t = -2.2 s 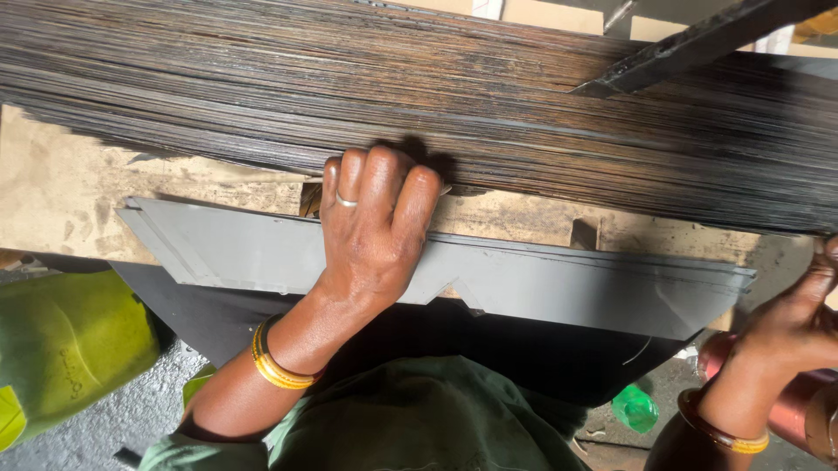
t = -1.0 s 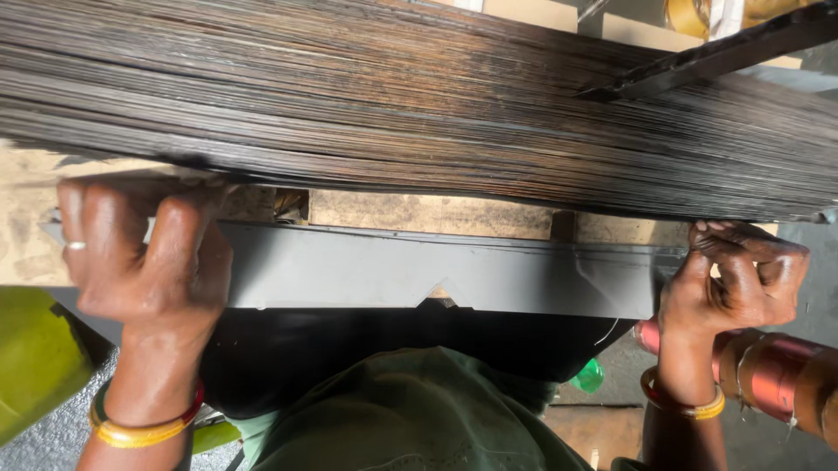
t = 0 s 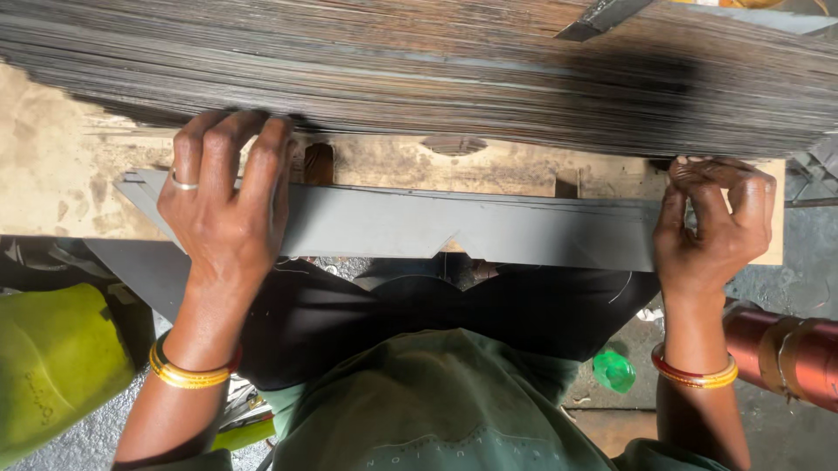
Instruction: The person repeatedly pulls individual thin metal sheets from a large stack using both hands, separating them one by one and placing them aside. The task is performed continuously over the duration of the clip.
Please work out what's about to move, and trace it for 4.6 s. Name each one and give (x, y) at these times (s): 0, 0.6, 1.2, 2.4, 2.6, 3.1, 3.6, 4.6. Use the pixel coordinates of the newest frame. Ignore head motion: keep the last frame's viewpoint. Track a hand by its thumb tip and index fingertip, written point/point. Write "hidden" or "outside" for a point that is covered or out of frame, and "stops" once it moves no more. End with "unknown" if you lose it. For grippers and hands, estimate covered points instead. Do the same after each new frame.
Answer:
thin grey metal sheet: (453, 222) (453, 222) (453, 222) (461, 208) stops
left hand: (277, 140)/(275, 119) (202, 155)/(216, 139) (228, 139)/(234, 138) (441, 254)/(437, 178) (445, 251)/(436, 180) (446, 255)/(429, 179) (442, 257)/(429, 177) (449, 262)/(428, 178)
right hand: (682, 190)/(674, 182) (692, 179)/(692, 187) (698, 173)/(692, 179) (485, 243)/(501, 194) (482, 239)/(503, 188) (485, 244)/(506, 181) (486, 245)/(509, 175) (492, 241)/(496, 180)

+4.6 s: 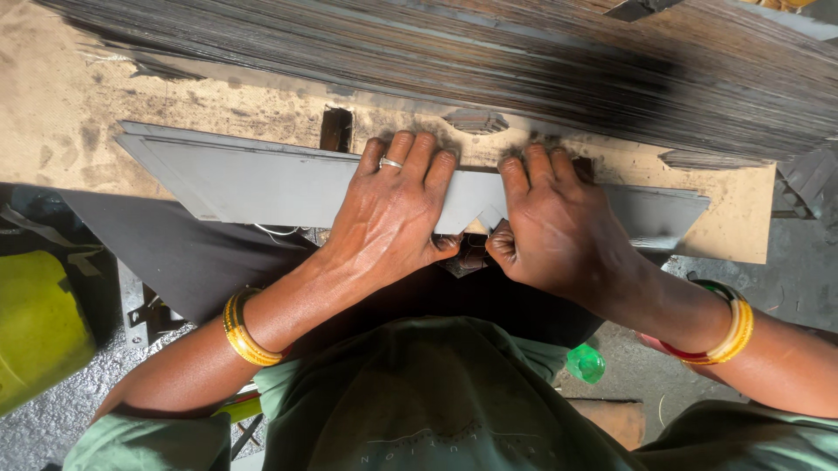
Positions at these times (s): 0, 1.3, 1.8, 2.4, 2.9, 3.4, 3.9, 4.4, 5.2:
black-handled knife: (642, 8) (642, 8) (642, 8) (642, 8) (642, 8) (642, 8) (642, 8) (642, 8) (665, 136)
thin grey metal sheet: (469, 196) (476, 225) (445, 217) (386, 162) (384, 128) (435, 123) (471, 120) (456, 126) (505, 116)
left hand: (456, 246)/(444, 154) (439, 251)/(457, 208) (255, 213)/(264, 197) outside outside outside (294, 127)/(284, 77) (159, 94)/(143, 70) (466, 122)/(500, 98)
right hand: (504, 225)/(515, 161) (496, 246)/(525, 205) (536, 245)/(531, 220) (531, 213)/(539, 197) (515, 183)/(521, 160) (543, 143)/(568, 162) (544, 143)/(557, 148) (581, 159)/(581, 159) (704, 169)/(756, 150)

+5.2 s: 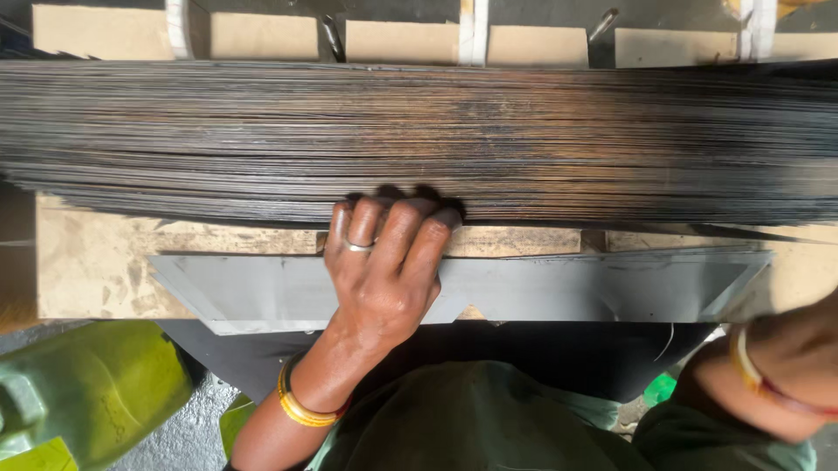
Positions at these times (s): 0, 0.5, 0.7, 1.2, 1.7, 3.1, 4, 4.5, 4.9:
black-handled knife: (663, 198) (685, 256) (676, 259) (618, 308) (760, 314) (593, 104) stops
thin grey metal sheet: (458, 224) (476, 203) (473, 202) (469, 206) (464, 222) (399, 231) hidden hidden hidden
thin grey metal sheet: (469, 284) (469, 284) (469, 284) (469, 284) (469, 284) (469, 284) (469, 284) (456, 258) (455, 264)
left hand: (425, 232)/(447, 210) (435, 214)/(445, 194) (434, 216)/(443, 196) (440, 211)/(430, 219) (426, 249)/(434, 239) (173, 259)/(172, 263) (369, 293)/(359, 251) (442, 307)/(419, 239) (438, 307)/(409, 241)
right hand: (728, 215)/(786, 193) (636, 248)/(661, 233) (626, 247)/(648, 229) (600, 298)/(578, 286) (690, 299)/(694, 282) (608, 227)/(606, 241) (525, 271)/(536, 235) (476, 302)/(482, 241) (475, 302)/(490, 244)

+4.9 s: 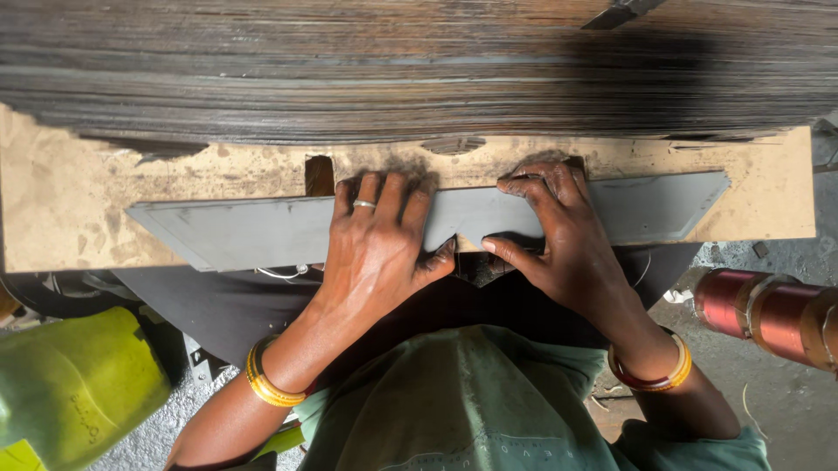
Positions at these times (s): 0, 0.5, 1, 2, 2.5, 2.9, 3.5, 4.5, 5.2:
thin grey metal sheet: (461, 215) (467, 224) (457, 228) (465, 180) (455, 161) (473, 180) (434, 167) (447, 179) (446, 175)
left hand: (450, 250)/(424, 180) (440, 250)/(419, 207) (358, 261)/(369, 238) (351, 219)/(361, 183) (323, 209)/(337, 163) (361, 223)/(378, 178) (308, 227)/(311, 179) (334, 240)/(335, 187) (346, 233)/(358, 183)
right hand: (487, 244)/(505, 184) (501, 244)/(522, 186) (701, 218)/(683, 178) (811, 134)/(815, 127) (787, 147)/(786, 145) (818, 127)/(818, 121) (735, 158)/(791, 144) (689, 170)/(719, 151) (683, 183)/(717, 151)

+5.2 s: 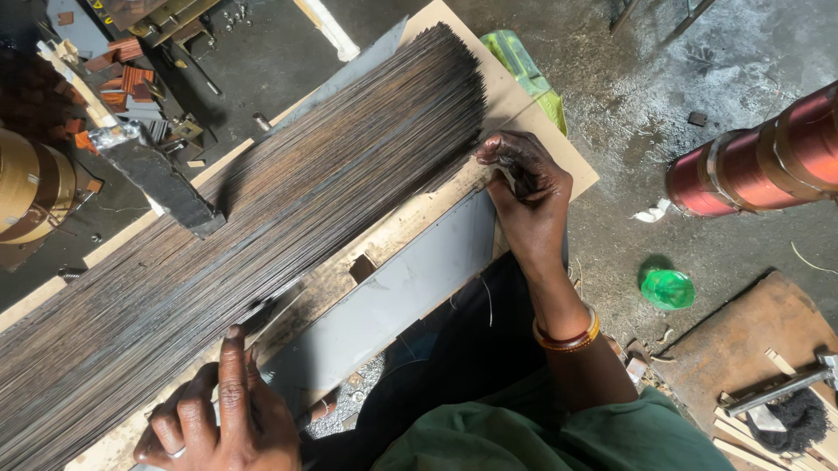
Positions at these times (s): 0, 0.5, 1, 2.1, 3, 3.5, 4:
thin grey metal sheet: (301, 285) (264, 313) (336, 285) (304, 289) (289, 288) (288, 296) hidden
left hand: (248, 379)/(227, 340) (224, 361)/(207, 340) (269, 333)/(247, 328) (113, 440)/(86, 443) (86, 428)/(97, 432) (97, 453)/(102, 445) (113, 413)/(96, 419)
right hand: (490, 176)/(485, 145) (507, 142)/(509, 128) (624, 163)/(630, 158) (559, 128)/(548, 121) (554, 155)/(543, 162) (538, 168)/(525, 176) (419, 215)/(402, 216)

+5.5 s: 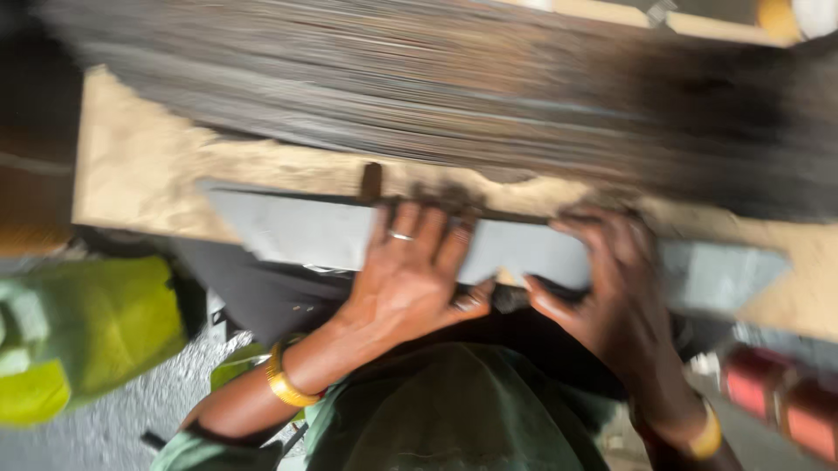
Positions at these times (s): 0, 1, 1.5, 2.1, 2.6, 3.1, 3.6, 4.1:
thin grey metal sheet: (500, 251) (449, 223) (445, 175) (465, 168) (528, 161) (533, 172) (477, 166) (466, 169)
left hand: (492, 291)/(471, 211) (143, 181)/(105, 169) (89, 128)/(89, 118) (137, 161)/(140, 146) (484, 179)/(506, 147) (494, 184)/(509, 171) (232, 156)/(232, 155) (224, 157)/(246, 154)
right hand: (534, 286)/(565, 231) (570, 262)/(571, 249) (563, 214)/(572, 205) (587, 181)/(611, 202) (580, 161)/(599, 174) (573, 170)/(584, 181) (618, 193)/(617, 194) (622, 195)/(618, 216)

